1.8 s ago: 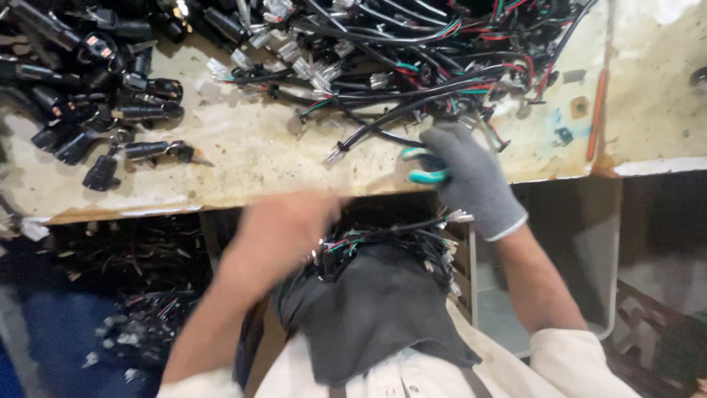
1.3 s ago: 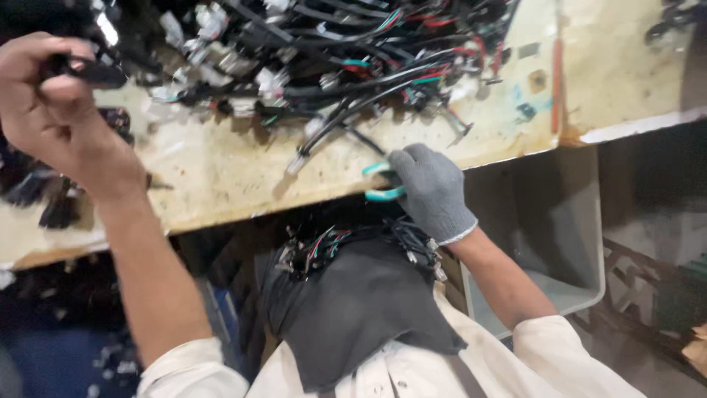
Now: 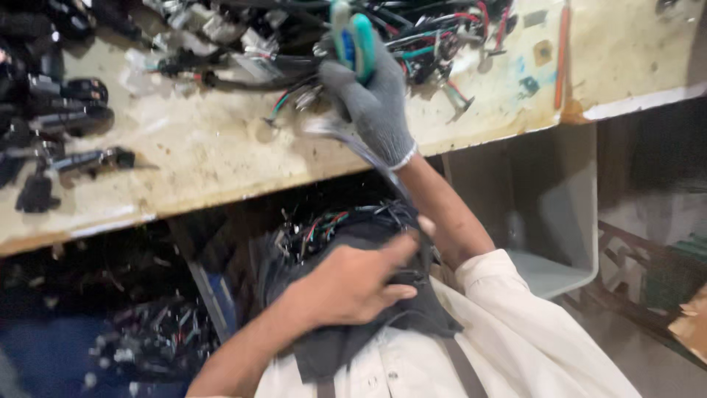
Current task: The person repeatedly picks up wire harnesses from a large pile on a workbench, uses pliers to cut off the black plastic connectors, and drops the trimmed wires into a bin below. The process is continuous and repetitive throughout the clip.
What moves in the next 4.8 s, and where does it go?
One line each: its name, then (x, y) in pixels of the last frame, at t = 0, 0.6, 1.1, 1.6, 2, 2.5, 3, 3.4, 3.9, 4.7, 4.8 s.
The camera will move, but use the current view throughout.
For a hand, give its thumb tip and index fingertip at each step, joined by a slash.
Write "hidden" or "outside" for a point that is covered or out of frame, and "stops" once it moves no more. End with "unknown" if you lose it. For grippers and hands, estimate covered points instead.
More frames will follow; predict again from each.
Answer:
teal-handled pliers: (353, 50) (404, 138) (387, 185) (376, 249) (375, 211) (456, 194) (275, 150) (530, 21) (388, 162) (415, 166) (439, 166)
black key switch: (86, 161) (75, 158) (188, 224) (334, 206) (327, 209) (328, 227) hidden hidden hidden hidden hidden
black wire harness: hidden (326, 97) (309, 119) (286, 139) (276, 140) (270, 165) (364, 221) hidden hidden hidden hidden
black wire harness: hidden hidden hidden hidden hidden hidden hidden hidden (326, 155) (336, 187) (311, 172)
black key switch: hidden hidden hidden hidden hidden hidden hidden hidden (81, 42) (307, 219) (307, 227)
left hand: (386, 272)/(401, 215) (114, 182)/(91, 156) (224, 245)/(188, 202) (339, 214)/(351, 193) (342, 209)/(341, 194) (348, 230)/(344, 209) (335, 254)/(332, 228) (149, 67)/(93, 41) (102, 38)/outside (304, 227)/(313, 202) (323, 234)/(323, 206)
right hand: (340, 62)/(345, 42) (411, 126)/(416, 97) (377, 182)/(383, 157) (374, 216)/(366, 211) (352, 208)/(349, 200) (414, 207)/(417, 200) (289, 149)/(283, 116) (464, 27)/outside (405, 147)/(399, 129) (374, 183)/(384, 164) (364, 201)/(369, 184)

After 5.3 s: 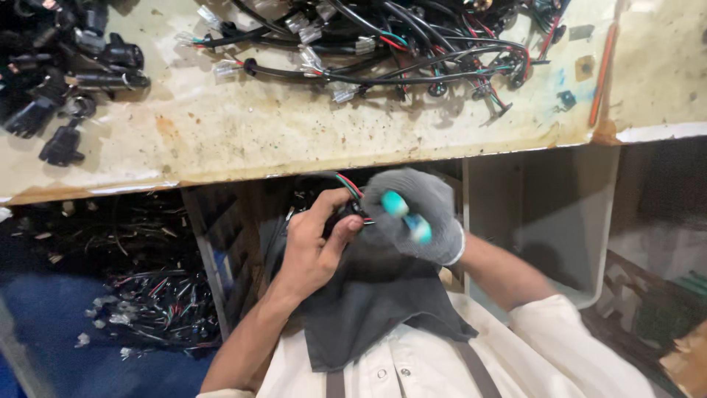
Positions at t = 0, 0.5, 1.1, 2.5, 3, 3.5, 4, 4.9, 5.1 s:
teal-handled pliers: (404, 217) (409, 218) (410, 222) (444, 154) (463, 126) (479, 103) (503, 95) (493, 161) (412, 152)
black wire harness: (337, 177) (345, 176) (344, 178) (355, 159) hidden hidden hidden hidden hidden
black key switch: (342, 214) (353, 221) (357, 215) (363, 208) (323, 205) (310, 179) (312, 166) (305, 167) (324, 177)
left hand: (359, 220)/(353, 198) (369, 223)/(375, 205) (366, 217)/(374, 207) (358, 217)/(368, 193) (342, 214)/(335, 184) (330, 177)/(319, 157) (334, 166)/(322, 148) (324, 164)/(319, 149) (334, 180)/(336, 157)
right hand: (373, 205)/(376, 193) (386, 230)/(374, 212) (386, 220)/(384, 208) (420, 170)/(413, 178) outside (500, 103)/(506, 86) (490, 93)/(497, 70) (479, 153)/(487, 130) (431, 148)/(428, 127)

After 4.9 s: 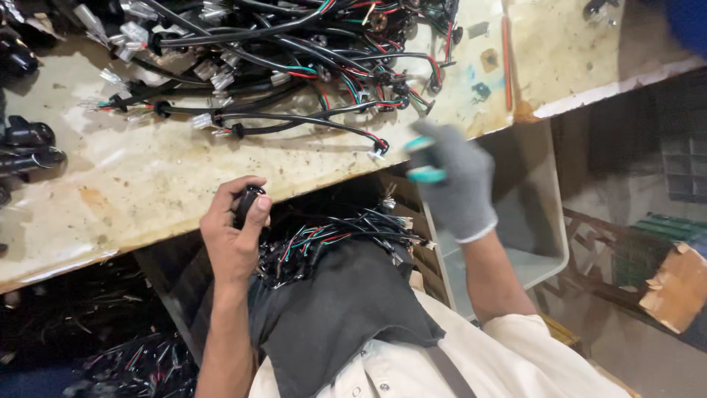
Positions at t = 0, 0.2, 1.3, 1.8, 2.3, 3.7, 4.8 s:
teal-handled pliers: (426, 160) (355, 166) (448, 187) (392, 162) (375, 172) (354, 199) (338, 156)
black key switch: (250, 205) (268, 210) (325, 264) hidden hidden hidden hidden
black wire harness: (304, 122) (291, 125) (248, 218) hidden hidden hidden hidden
black wire harness: (282, 115) (282, 115) (282, 115) (284, 138) (264, 154) (248, 269) hidden
left hand: (268, 197)/(260, 183) (278, 212)/(277, 189) (341, 271)/(331, 233) (283, 229)/(279, 202) unknown
right hand: (413, 155)/(413, 133) (372, 159)/(363, 140) (417, 206)/(417, 204) (374, 143)/(373, 129) (374, 163)/(365, 142) (332, 229)/(321, 216) (333, 146)/(332, 124)

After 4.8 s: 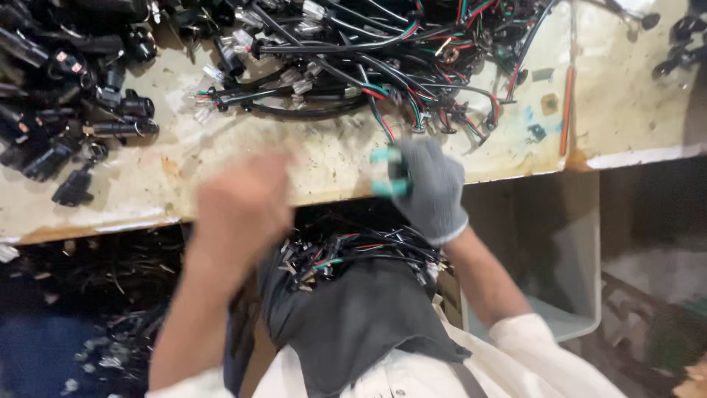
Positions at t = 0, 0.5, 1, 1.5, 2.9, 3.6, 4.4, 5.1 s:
teal-handled pliers: (392, 172) (378, 199) (424, 236) (514, 210) (373, 167) (387, 217) (354, 159) (411, 143)
black wire harness: hidden (354, 102) (333, 161) (330, 156) hidden hidden hidden hidden
black key switch: hidden (216, 51) (339, 231) (350, 236) hidden hidden hidden hidden
black key switch: (119, 129) (119, 129) (119, 129) (119, 129) (201, 181) (335, 233) hidden hidden
black wire harness: hidden hidden hidden hidden (324, 103) (279, 181) hidden hidden
black wire harness: hidden hidden hidden hidden hidden hidden (306, 113) (341, 118)
left hand: (282, 175)/(291, 169) (224, 70)/(219, 38) (357, 241)/(354, 216) (367, 245)/(362, 219) (223, 183)/(191, 171) (351, 237)/(346, 216) (294, 236)/(299, 200) (301, 213)/(307, 185)
right hand: (388, 163)/(393, 142) (388, 195)/(383, 178) (390, 225)/(390, 221) (417, 215)/(417, 214) (386, 171)/(385, 146) (358, 236)/(359, 221) (371, 162)/(361, 135) (382, 168)/(380, 153)

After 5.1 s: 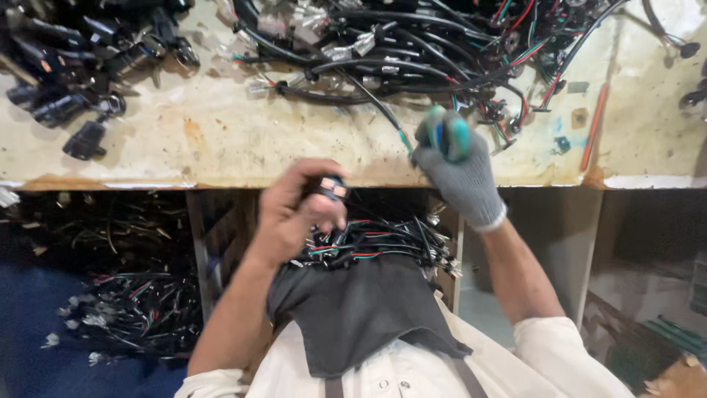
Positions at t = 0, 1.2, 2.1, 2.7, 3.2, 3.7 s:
teal-handled pliers: (444, 137) (416, 100) (389, 167) (415, 203) (499, 177) (411, 251)
black wire harness: (376, 102) (462, 292) hidden hidden hidden hidden
black wire harness: hidden hidden (327, 126) (334, 129) (351, 137) (345, 140)
black key switch: hidden hidden (297, 182) (358, 221) (349, 233) (349, 231)
left hand: (328, 195)/(334, 167) (373, 257)/(380, 219) (329, 195)/(310, 173) (367, 223)/(366, 204) (358, 236)/(363, 215) (355, 231)/(366, 218)
right hand: (410, 159)/(411, 143) (398, 93)/(412, 68) (404, 168)/(412, 150) (387, 221)/(388, 216) (461, 181)/(462, 186) (391, 251)/(385, 237)

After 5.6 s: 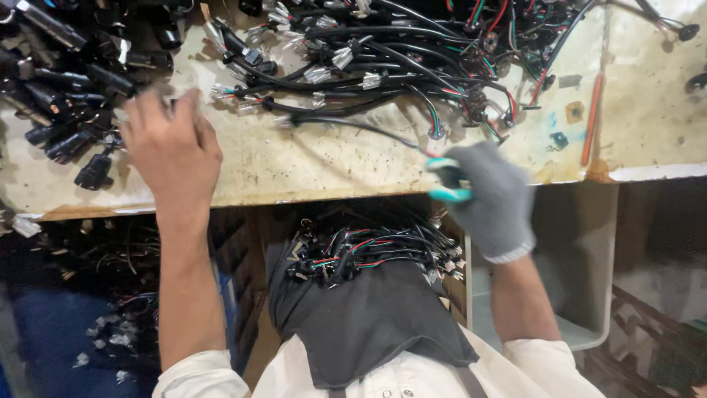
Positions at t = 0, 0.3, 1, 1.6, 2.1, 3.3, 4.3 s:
teal-handled pliers: (450, 179) (413, 173) (459, 176) (381, 259) (468, 203) (397, 178) (494, 219)
black wire harness: (359, 126) (345, 124) (371, 123) (302, 186) (282, 189) hidden hidden
black key switch: hidden hidden (215, 205) (343, 223) (337, 233) hidden hidden
black key switch: hidden (189, 122) (189, 122) (189, 122) (189, 122) (211, 127) (354, 244)
black wire harness: hidden hidden hidden hidden hidden (354, 106) (319, 183)
left hand: (201, 115)/(198, 96) (246, 25)/outside (216, 200)/(235, 190) (353, 226)/(361, 208) (346, 232)/(352, 215) (237, 135)/(213, 118) (371, 247)/(369, 225)
right hand: (441, 173)/(443, 158) (418, 176)/(426, 162) (416, 190)/(407, 181) (372, 241)/(364, 221) (416, 211)/(422, 211) (394, 172)/(403, 160) (447, 225)/(452, 218)

